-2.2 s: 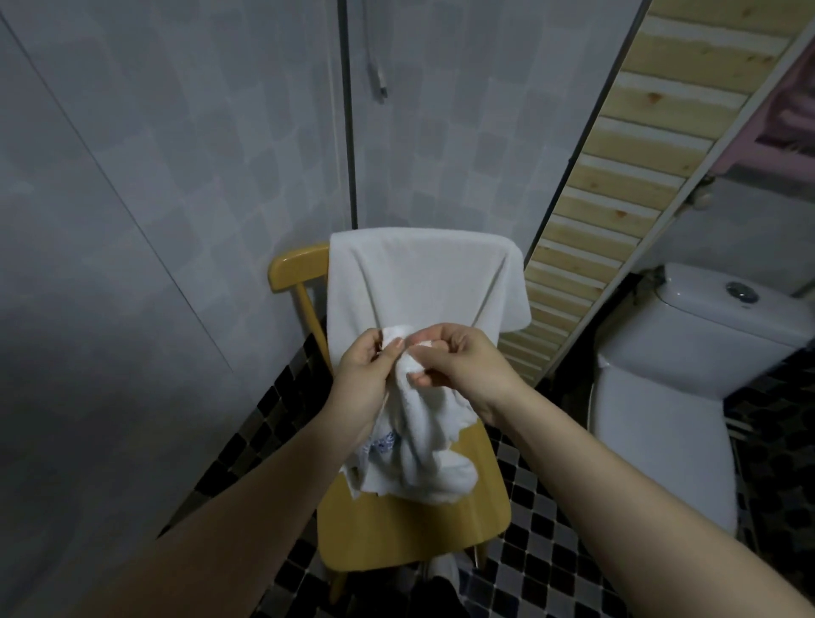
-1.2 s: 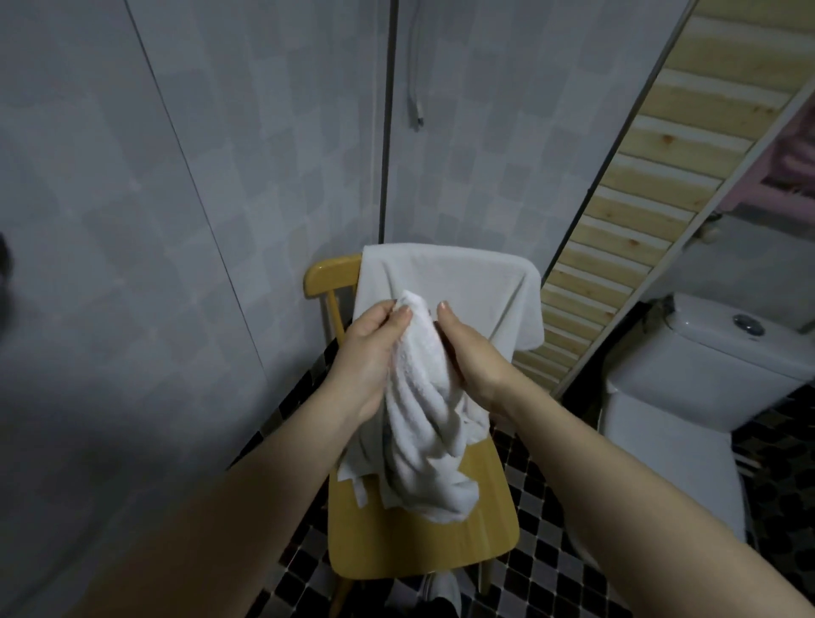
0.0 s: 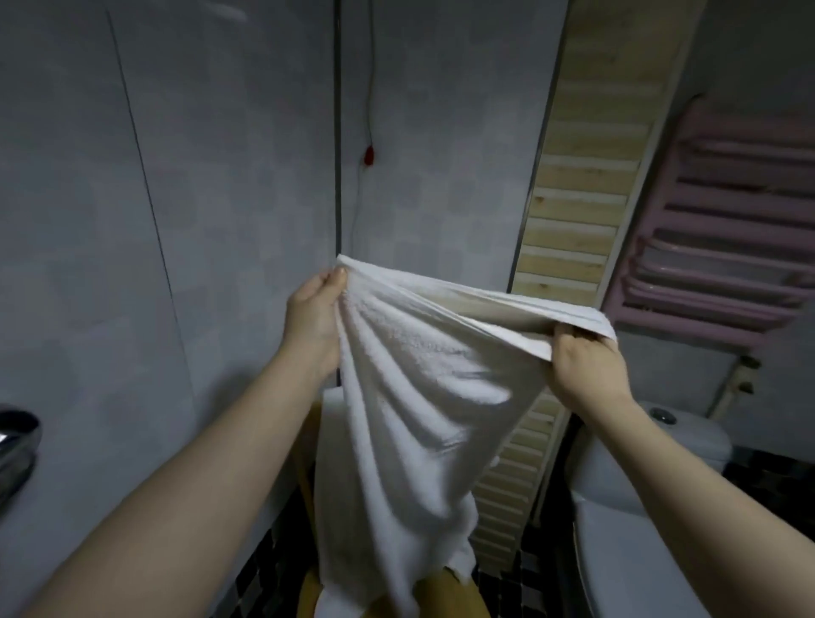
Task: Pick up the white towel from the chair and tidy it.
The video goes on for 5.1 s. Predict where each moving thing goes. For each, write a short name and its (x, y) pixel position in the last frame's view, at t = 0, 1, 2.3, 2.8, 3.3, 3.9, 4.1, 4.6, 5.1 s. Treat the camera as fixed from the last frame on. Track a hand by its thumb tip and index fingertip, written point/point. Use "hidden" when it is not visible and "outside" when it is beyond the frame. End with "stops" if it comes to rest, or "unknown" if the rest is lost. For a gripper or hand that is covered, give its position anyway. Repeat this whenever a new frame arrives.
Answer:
white towel: (420, 414) outside (473, 562) outside outside outside outside (404, 596) (403, 587)
left hand: (346, 273)/(354, 280) (374, 388)/(416, 406) (344, 495)/(359, 498) outside outside (355, 591)/(353, 586) (364, 557)/(354, 572) (343, 538)/(352, 542) (350, 532)/(354, 526)
right hand: (558, 347)/(566, 339) (739, 498)/(704, 466) (598, 498)/(595, 501) outside outside (451, 573)/(451, 571) (449, 538)/(441, 558) (456, 526)/(445, 525) (453, 517)/(446, 500)

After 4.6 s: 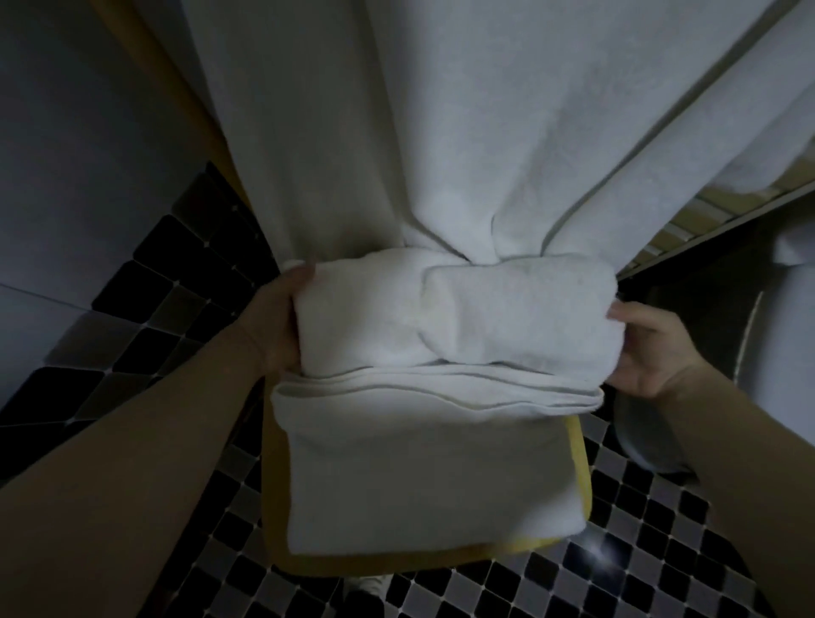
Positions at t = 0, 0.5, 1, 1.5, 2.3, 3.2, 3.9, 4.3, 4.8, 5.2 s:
white towel: (443, 398) (443, 382) (428, 394) (439, 415) (433, 435) (428, 432) (464, 533) (442, 495) (440, 474) (432, 472)
left hand: (328, 265)/(347, 277) (339, 261)/(351, 249) (329, 402)/(299, 385) (308, 459)/(298, 477) (374, 379)/(313, 347) (305, 389)/(306, 391) (279, 501)/(290, 495) (311, 518)/(289, 488) (323, 357)/(320, 355) (380, 391)/(377, 342)
right hand: (590, 292)/(571, 290) (590, 274)/(578, 231) (549, 409)/(555, 407) (565, 482)/(555, 437) (475, 350)/(516, 323) (549, 365)/(516, 343) (657, 534)/(624, 486) (591, 542)/(586, 536) (539, 387)/(543, 392) (459, 398)/(488, 356)

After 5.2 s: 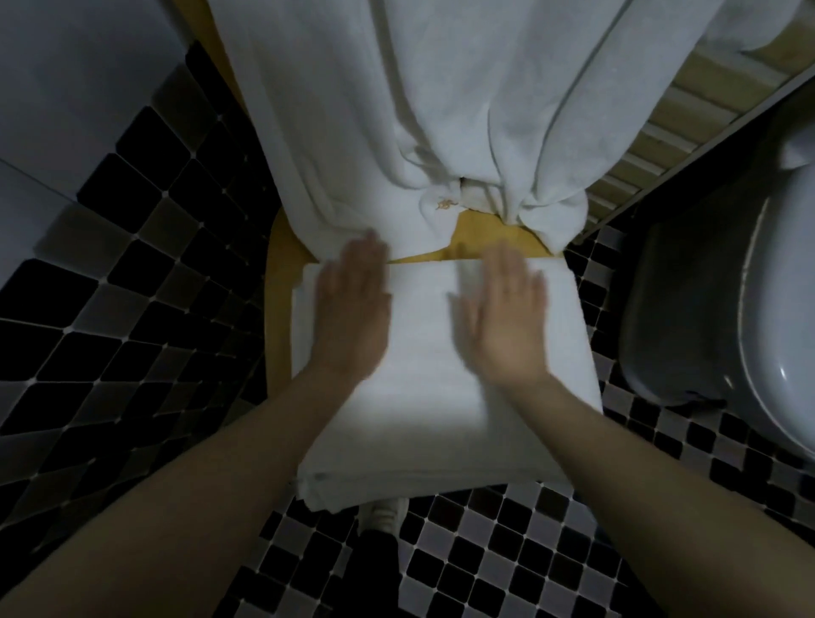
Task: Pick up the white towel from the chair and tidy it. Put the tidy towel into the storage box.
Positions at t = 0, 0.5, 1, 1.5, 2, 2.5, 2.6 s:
white towel: (436, 376) (436, 376) (438, 387) (415, 402) (748, 328) hidden outside
left hand: (381, 293)/(374, 243) (390, 416)/(378, 370) (356, 485)/(350, 484) (518, 514)/(488, 401) outside/(711, 288) unknown
right hand: (461, 295)/(489, 252) (537, 396)/(554, 346) (561, 436)/(577, 384) (525, 426)/(535, 443) outside unknown

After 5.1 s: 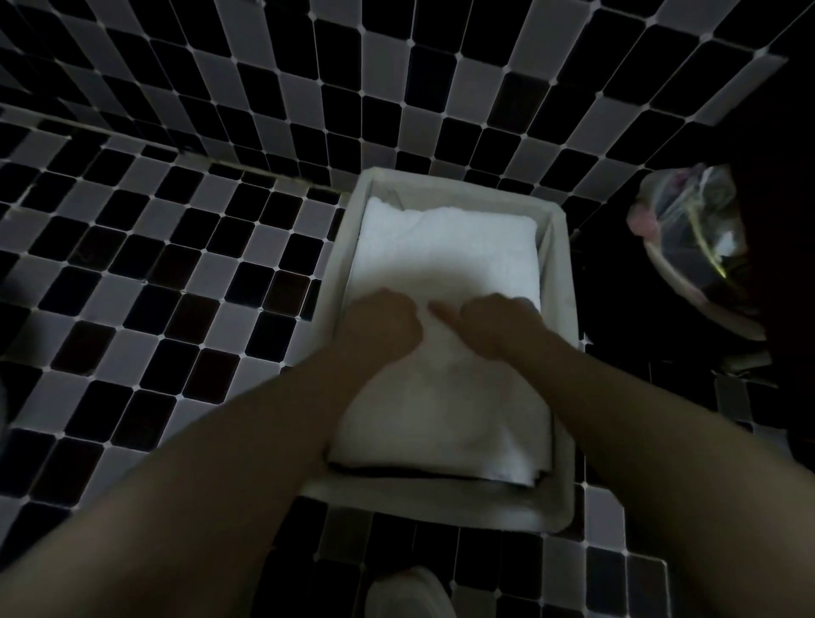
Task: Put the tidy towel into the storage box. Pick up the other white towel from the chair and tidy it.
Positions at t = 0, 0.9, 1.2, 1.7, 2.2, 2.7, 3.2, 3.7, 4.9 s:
left hand: (409, 321)/(405, 308) (427, 355)/(398, 280) (374, 413)/(384, 347) unknown
right hand: (426, 308)/(458, 311) (439, 343)/(484, 292) (458, 457)/(479, 379) unknown

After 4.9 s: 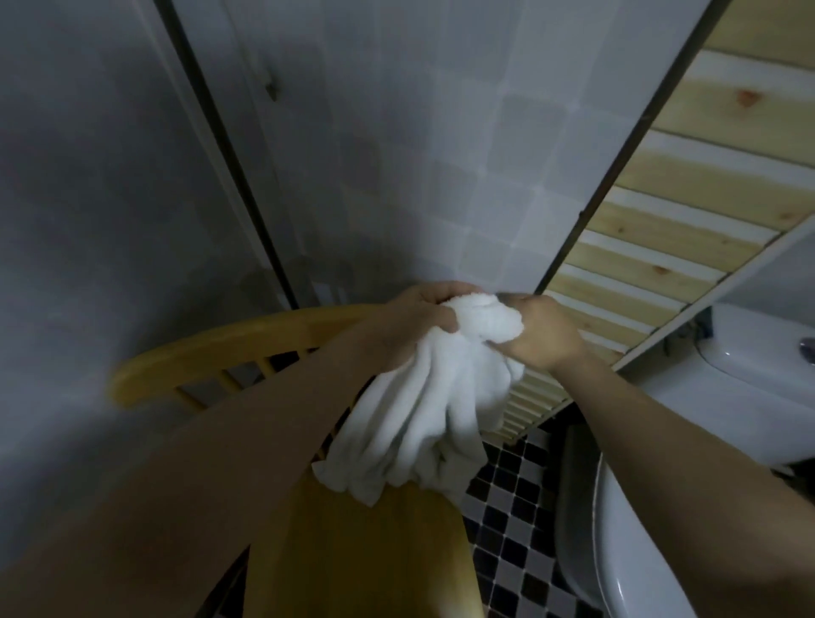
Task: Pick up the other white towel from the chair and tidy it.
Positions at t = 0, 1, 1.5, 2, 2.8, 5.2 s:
white towel: (427, 401) (272, 515) (286, 532) (344, 490) (349, 452) (343, 487)
left hand: (458, 333)/(488, 303) (229, 467)/(253, 427) (254, 545)/(209, 538) (296, 347)/(321, 335) (295, 250)/(331, 236) (86, 292)/(131, 272)
right hand: (475, 326)/(485, 322) (222, 495)/(262, 446) (341, 378)/(339, 378) (385, 359)/(345, 403) (362, 354)/(356, 385) (301, 388)/(314, 421)

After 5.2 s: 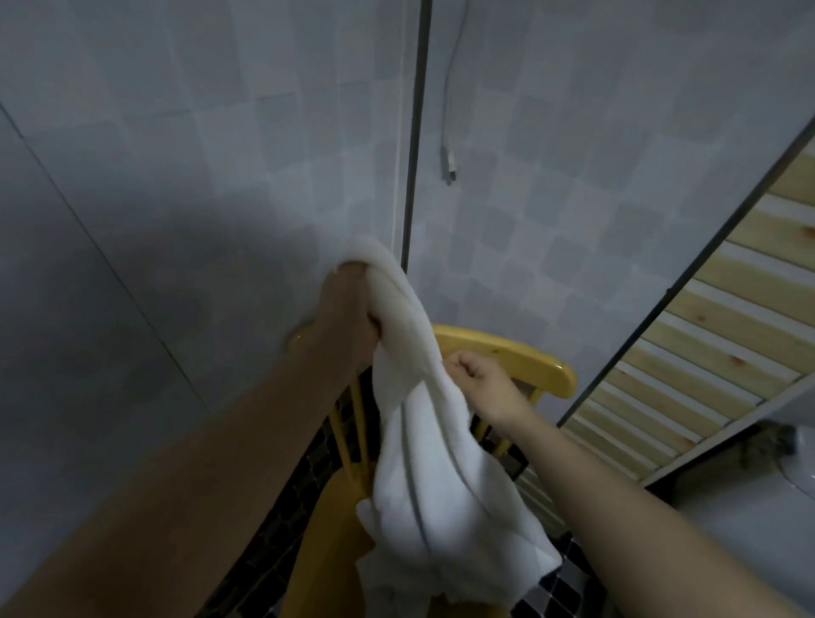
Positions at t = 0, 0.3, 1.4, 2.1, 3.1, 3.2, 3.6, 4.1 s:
white towel: (433, 465) (431, 447) (376, 459) (399, 439) (421, 472) (415, 472) (398, 470) (378, 491)
left hand: (361, 261)/(372, 259) (420, 289)/(372, 217) (389, 350)/(355, 267) (355, 303)/(333, 284) (443, 344)/(430, 357) (423, 328)/(402, 353) (417, 309)/(397, 355) (387, 292)/(373, 328)
right hand: (441, 362)/(447, 386) (408, 291)/(416, 334) (413, 337)/(409, 339) (473, 380)/(474, 376) (441, 297)/(435, 299) (440, 295)/(434, 296) (438, 309)/(417, 318) (480, 381)/(471, 376)

